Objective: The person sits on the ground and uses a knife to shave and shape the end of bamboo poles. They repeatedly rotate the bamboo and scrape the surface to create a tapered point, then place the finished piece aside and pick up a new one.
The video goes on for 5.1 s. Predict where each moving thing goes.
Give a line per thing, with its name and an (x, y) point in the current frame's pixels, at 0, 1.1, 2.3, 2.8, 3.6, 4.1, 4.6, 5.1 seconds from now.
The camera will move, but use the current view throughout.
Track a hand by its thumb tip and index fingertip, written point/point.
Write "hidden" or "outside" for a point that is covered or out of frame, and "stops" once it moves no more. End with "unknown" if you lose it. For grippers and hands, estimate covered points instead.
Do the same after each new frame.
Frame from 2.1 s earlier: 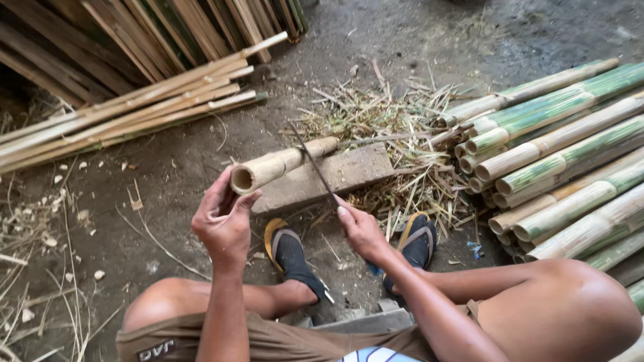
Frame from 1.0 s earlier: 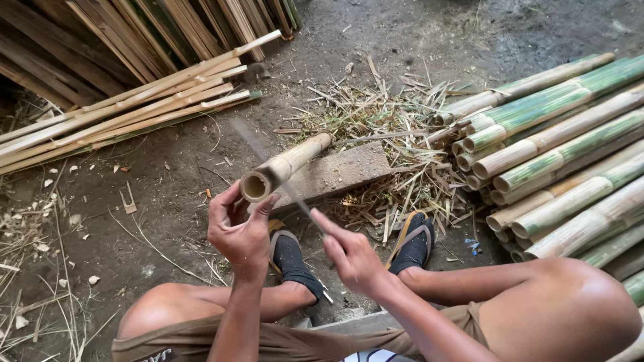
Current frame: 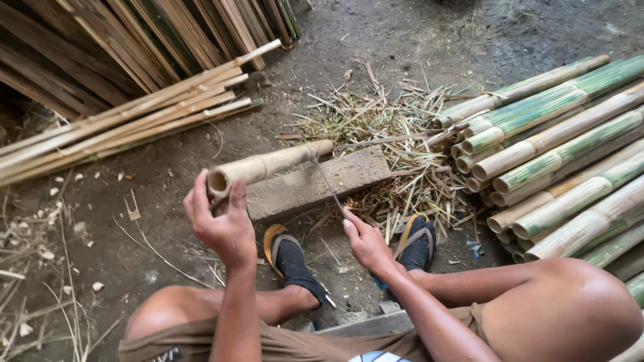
short bamboo tube: (268, 166) (290, 166) (284, 167) (278, 166) (280, 162) (276, 167) (290, 170) (284, 171)
long knife: (328, 185) (297, 175) (318, 179) (276, 179) (279, 183) (326, 183) (301, 195) (319, 185)
left hand: (243, 180)/(207, 171) (260, 201)/(241, 169) (262, 196)/(234, 172) (254, 195)/(226, 176) (251, 194)/(224, 176) (259, 188)/(218, 170) (270, 202)/(242, 180) (268, 199)/(228, 175)
right hand: (348, 223)/(348, 211) (333, 231)/(326, 205) (342, 219)/(339, 199) (326, 258)/(316, 220) (322, 238)/(314, 208) (344, 217)/(344, 203) (329, 243)/(322, 213) (337, 223)/(335, 203)

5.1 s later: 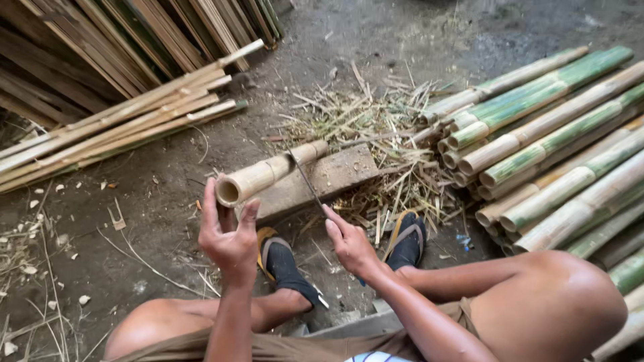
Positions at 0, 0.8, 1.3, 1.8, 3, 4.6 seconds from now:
short bamboo tube: (270, 171) (268, 168) (274, 171) (276, 168) (279, 150) hidden
long knife: (308, 184) (281, 176) (301, 188) (275, 187) (326, 181) (335, 199)
left hand: (255, 200)/(213, 178) (252, 194)/(215, 174) (260, 201)/(230, 176) (252, 201)/(227, 178) (286, 157)/(255, 136) unknown
right hand: (327, 221)/(324, 202) (315, 227)/(308, 202) (328, 232)/(323, 210) (320, 240)/(312, 212) (338, 221)/(338, 202) (338, 237)/(343, 207)

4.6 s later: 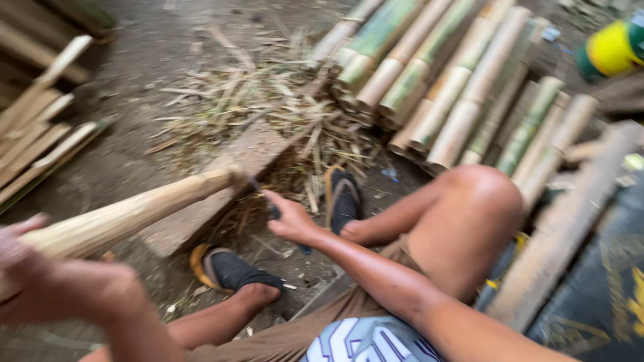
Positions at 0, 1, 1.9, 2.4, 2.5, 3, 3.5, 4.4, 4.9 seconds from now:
long bamboo pole: hidden (51, 264) (49, 254) (35, 273) (35, 270) (38, 275) (38, 266) stops
long knife: (256, 187) (203, 212) (183, 203) (175, 206) (224, 181) (249, 181) (236, 184) (214, 191) (202, 201)
right hand: (273, 223)/(268, 192) (256, 250)/(231, 210) (263, 241)/(235, 208) (254, 244)/(228, 206) (258, 230)/(238, 193) (276, 216)/(259, 185) (276, 225)/(258, 193) (257, 238)/(237, 200) (254, 240)/(227, 204)

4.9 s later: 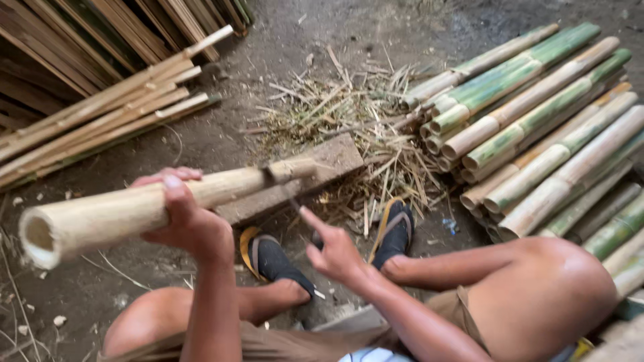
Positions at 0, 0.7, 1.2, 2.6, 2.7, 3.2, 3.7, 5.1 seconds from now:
long bamboo pole: (171, 201) (173, 204) (167, 203) (156, 200) (165, 191) (160, 204) (152, 205) (163, 190)
long knife: (285, 192) (317, 192) (322, 189) (323, 186) (323, 195) (256, 201) (261, 208) (315, 186)
left hand: (174, 182)/(164, 182) (182, 185)/(163, 178) (169, 184)/(154, 178) (164, 182)/(145, 175) (172, 181)/(147, 164) (133, 187)/(123, 183) (125, 187)/(119, 183) (152, 196)/(142, 165)
right hand: (314, 242)/(305, 202) (328, 239)/(327, 205) (331, 232)/(331, 205) (336, 233)/(337, 204) (331, 239)/(333, 209) (306, 249)/(298, 218) (310, 249)/(303, 225) (333, 227)/(332, 209)

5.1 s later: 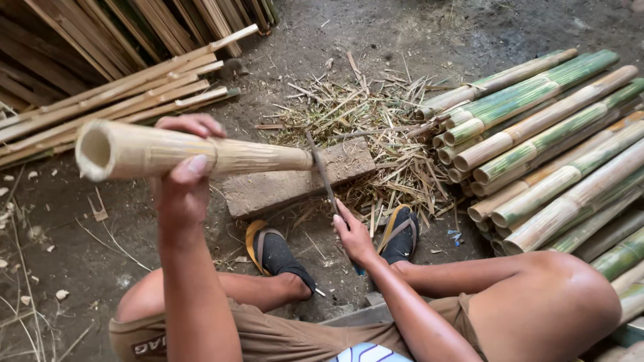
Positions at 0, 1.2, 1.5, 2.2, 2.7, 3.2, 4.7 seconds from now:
long bamboo pole: (196, 156) (169, 175) (169, 173) (166, 171) (161, 171) (178, 162) (161, 179)
long knife: (325, 179) (323, 187) (313, 186) (305, 184) (278, 183) (328, 191) (321, 185)
left hand: (187, 159)/(178, 129) (138, 151)/(126, 149) (130, 151)/(122, 153) (124, 146)/(111, 154) (132, 149)/(92, 166) (165, 156)/(138, 132) (131, 151)/(117, 157)
right hand: (338, 221)/(339, 204) (330, 213)/(329, 200) (324, 214)/(323, 199) (322, 219)/(322, 201) (310, 228)/(308, 205) (337, 220)/(336, 213) (325, 208)/(326, 198)

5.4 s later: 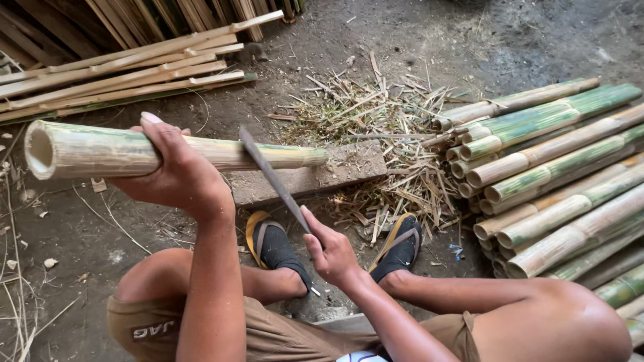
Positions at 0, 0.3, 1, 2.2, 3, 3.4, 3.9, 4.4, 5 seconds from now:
long bamboo pole: (181, 154) (180, 161) (194, 139) (186, 155) (177, 161) (181, 165) (200, 162) (215, 150) (214, 145)
long knife: (278, 185) (337, 183) (334, 190) (271, 193) (276, 185) (291, 190) (315, 189) (306, 186) (342, 183)
left hand: (144, 120)/(120, 134) (145, 126)/(106, 139) (191, 136)/(175, 111) (153, 122)/(146, 130) (144, 131)/(113, 143) (142, 125)/(116, 142) (191, 142)/(165, 130) (220, 131)/(204, 120) (228, 136)/(218, 121)
right hand: (315, 226)/(314, 203) (343, 212)/(345, 199) (342, 219)/(344, 208) (315, 240)/(314, 214) (314, 236)/(311, 210) (316, 226)/(314, 201) (332, 227)/(331, 207) (336, 239)/(332, 216) (345, 215)/(339, 213)

